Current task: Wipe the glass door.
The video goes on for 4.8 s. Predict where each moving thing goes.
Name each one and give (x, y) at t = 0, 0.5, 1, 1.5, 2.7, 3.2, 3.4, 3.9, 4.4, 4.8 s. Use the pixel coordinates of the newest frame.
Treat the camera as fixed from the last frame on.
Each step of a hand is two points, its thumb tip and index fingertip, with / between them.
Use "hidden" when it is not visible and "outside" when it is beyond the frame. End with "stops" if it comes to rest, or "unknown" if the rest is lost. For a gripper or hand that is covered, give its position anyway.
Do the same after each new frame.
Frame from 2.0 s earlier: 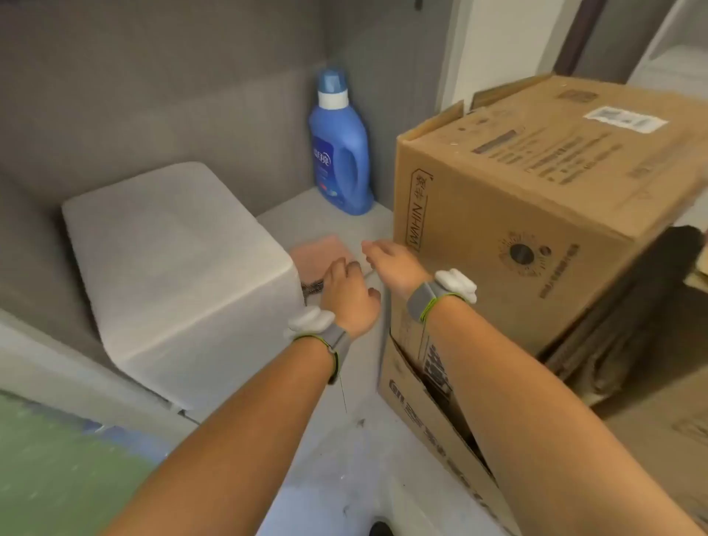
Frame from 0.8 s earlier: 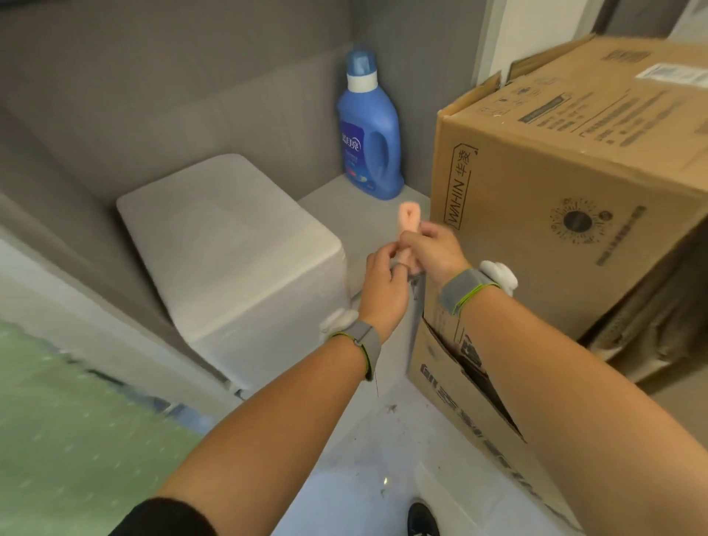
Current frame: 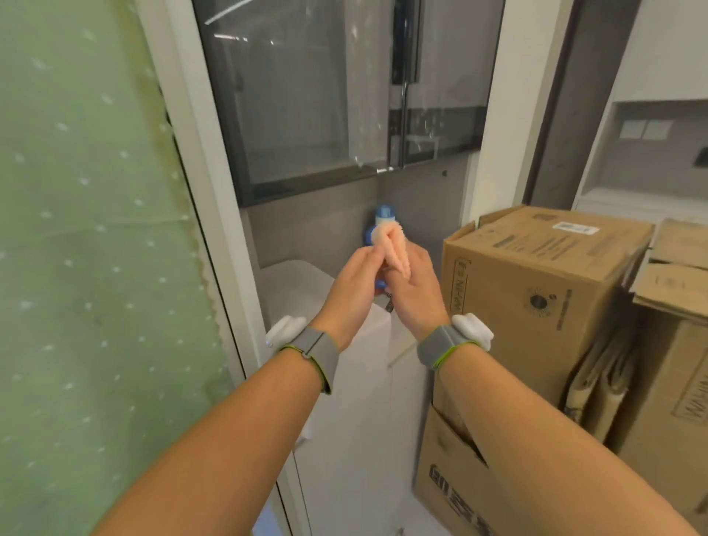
pink cleaning cloth: (393, 245) (335, 166) (375, 173) (385, 164) (462, 146) (458, 135) (437, 144) (448, 135) (441, 141) (384, 143)
left hand: (377, 251)/(397, 260) (303, 190)/(304, 172) (326, 205)/(320, 194) (358, 168)/(342, 176) (389, 192)/(379, 192) (389, 197)/(378, 198) (391, 197)/(379, 198) (393, 198)/(378, 202) (374, 194)/(362, 193) (313, 141)/(314, 109)
right hand: (390, 275)/(375, 262) (300, 219)/(319, 159) (364, 210)/(382, 159) (360, 200)/(379, 153) (466, 160)/(454, 150) (444, 144)/(463, 123) (423, 159)/(442, 128) (434, 156)/(445, 128) (431, 160)/(420, 146) (376, 163)/(385, 132)

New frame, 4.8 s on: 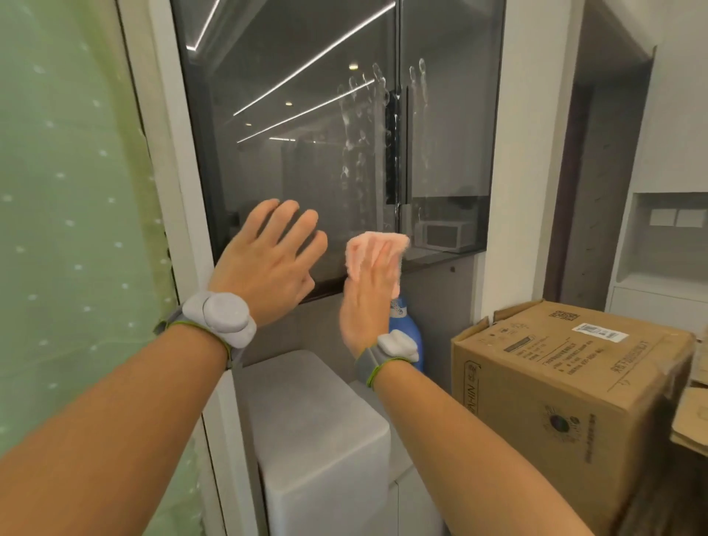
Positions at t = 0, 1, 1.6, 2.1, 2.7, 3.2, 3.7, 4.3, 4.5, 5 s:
pink cleaning cloth: (376, 256) (368, 179) (358, 176) (352, 150) (330, 84) (352, 50) (327, 76) (347, 151) (322, 100) (361, 166)
left hand: (302, 262)/(306, 234) (307, 257)/(305, 215) (299, 241)/(297, 208) (286, 178)/(276, 126) (294, 183)/(269, 118) (293, 184)/(274, 119) stops
right hand: (367, 275)/(379, 244) (348, 207)/(378, 164) (328, 196)/(363, 152) (332, 172)/(355, 128) (302, 110)/(342, 59) (336, 64)/(368, 30) (317, 93)/(338, 48) (326, 165)/(353, 128) (315, 117)/(326, 73) (342, 175)/(379, 146)

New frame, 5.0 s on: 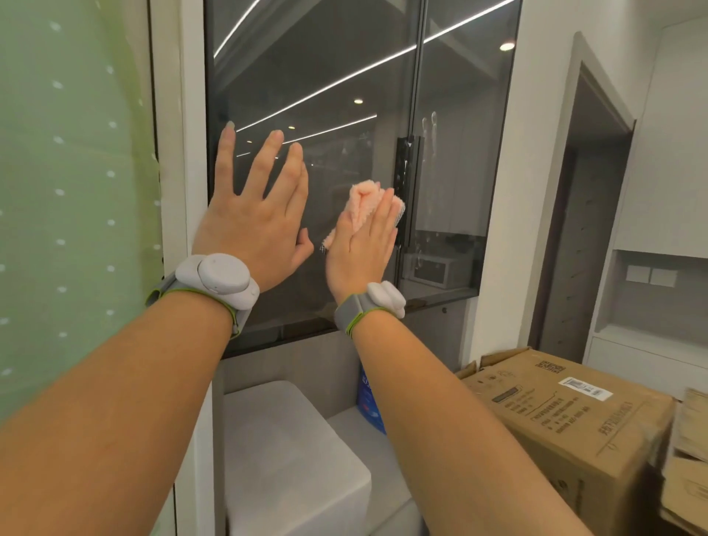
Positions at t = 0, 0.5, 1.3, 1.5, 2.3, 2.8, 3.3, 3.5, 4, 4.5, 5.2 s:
pink cleaning cloth: (370, 208) (348, 236) (334, 203) (343, 171) (363, 128) (387, 123) (373, 121) (382, 155) (384, 165) (381, 145) (374, 159)
left hand: (302, 220)/(290, 157) (308, 218)/(296, 160) (309, 212)/(296, 162) (304, 209)/(297, 153) (303, 217)/(300, 162) (302, 216)/(299, 163) (301, 217)/(299, 161) (301, 217)/(300, 162) (302, 219)/(299, 163) (311, 214)/(304, 168) (310, 211)/(305, 165)
right hand: (350, 215)/(388, 190) (342, 265)/(358, 215) (304, 238)/(333, 189) (312, 199)/(343, 153) (342, 151)/(380, 109) (366, 135)/(400, 113) (354, 138)/(388, 111) (369, 169)/(403, 150) (372, 183)/(402, 157) (367, 159)/(389, 129) (353, 163)/(385, 140)

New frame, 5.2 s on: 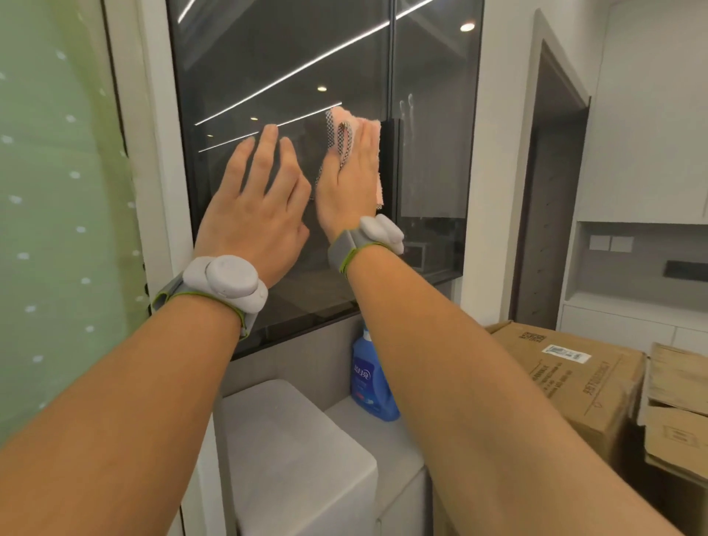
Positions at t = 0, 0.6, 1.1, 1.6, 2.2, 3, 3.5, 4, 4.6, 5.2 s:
pink cleaning cloth: (355, 144) (344, 195) (358, 240) (359, 250) (348, 267) (379, 264) (407, 253) (426, 246) (438, 224) (442, 160)
left hand: (296, 202)/(286, 154) (302, 195)/(285, 151) (297, 196)/(286, 152) (294, 197)/(283, 153) (294, 194)/(281, 144) (320, 232)/(316, 186) (363, 217)/(356, 162) (363, 214)/(360, 163) (366, 217)/(360, 166) (364, 193)/(361, 159)
right hand: (335, 149)/(365, 124) (326, 205)/(349, 177) (341, 254)/(363, 218) (346, 249)/(354, 236) (324, 273)/(350, 243) (368, 286)/(394, 256) (378, 266)/(392, 244) (414, 253)/(426, 229) (425, 223)/(441, 209) (424, 167)/(439, 136)

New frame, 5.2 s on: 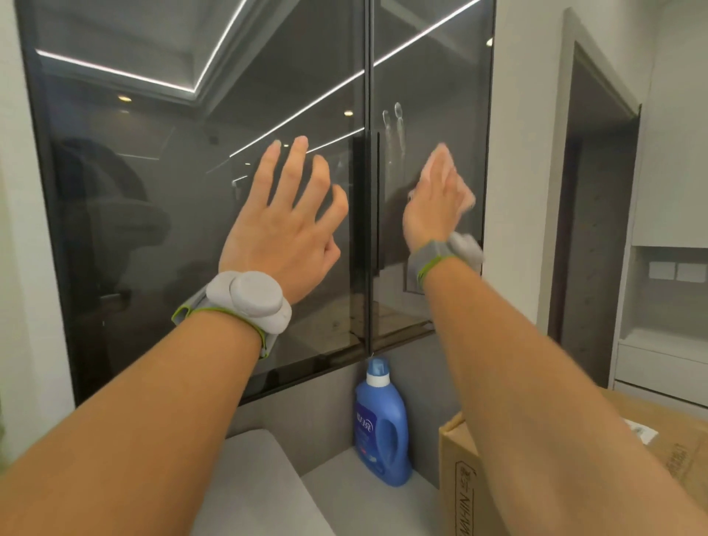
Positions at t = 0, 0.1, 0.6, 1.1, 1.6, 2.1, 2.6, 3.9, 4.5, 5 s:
pink cleaning cloth: (445, 180) (437, 132) (417, 167) (417, 139) (409, 173) (411, 237) (411, 158) (409, 168) (389, 147) (372, 124)
right hand: (423, 189)/(441, 152) (423, 127)/(412, 110) (405, 192)/(398, 149) (403, 151)/(391, 118) (386, 198)/(390, 153) (397, 265)/(406, 222) (395, 185)/(394, 144) (388, 187)/(390, 152) (404, 171)/(401, 121) (384, 145)/(367, 105)

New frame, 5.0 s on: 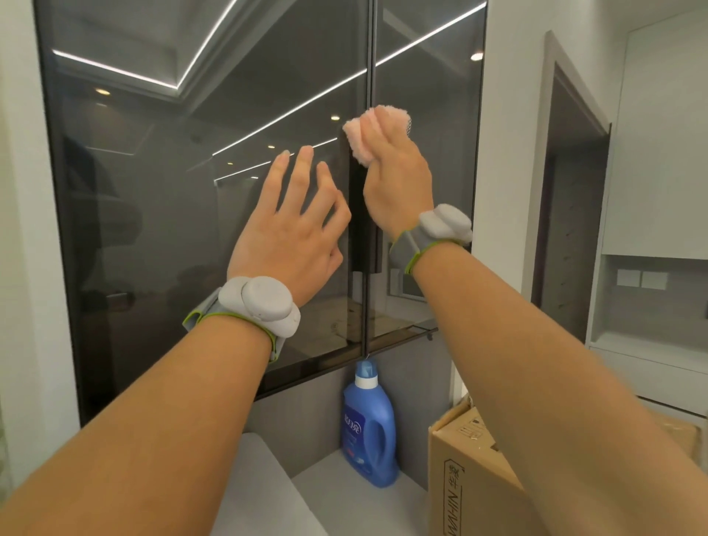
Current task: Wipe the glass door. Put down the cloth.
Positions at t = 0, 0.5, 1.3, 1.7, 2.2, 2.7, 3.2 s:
pink cleaning cloth: (374, 133) (373, 181) (385, 304) (440, 432) outside outside outside
left hand: (335, 228)/(331, 185) (335, 229)/(333, 184) (342, 294)/(351, 239) (433, 424)/(412, 353) (418, 517)/(392, 462) outside outside
right hand: (385, 153)/(369, 115) (372, 224)/(373, 169) (406, 298)/(385, 300) (460, 421)/(443, 413) outside/(460, 512) outside outside

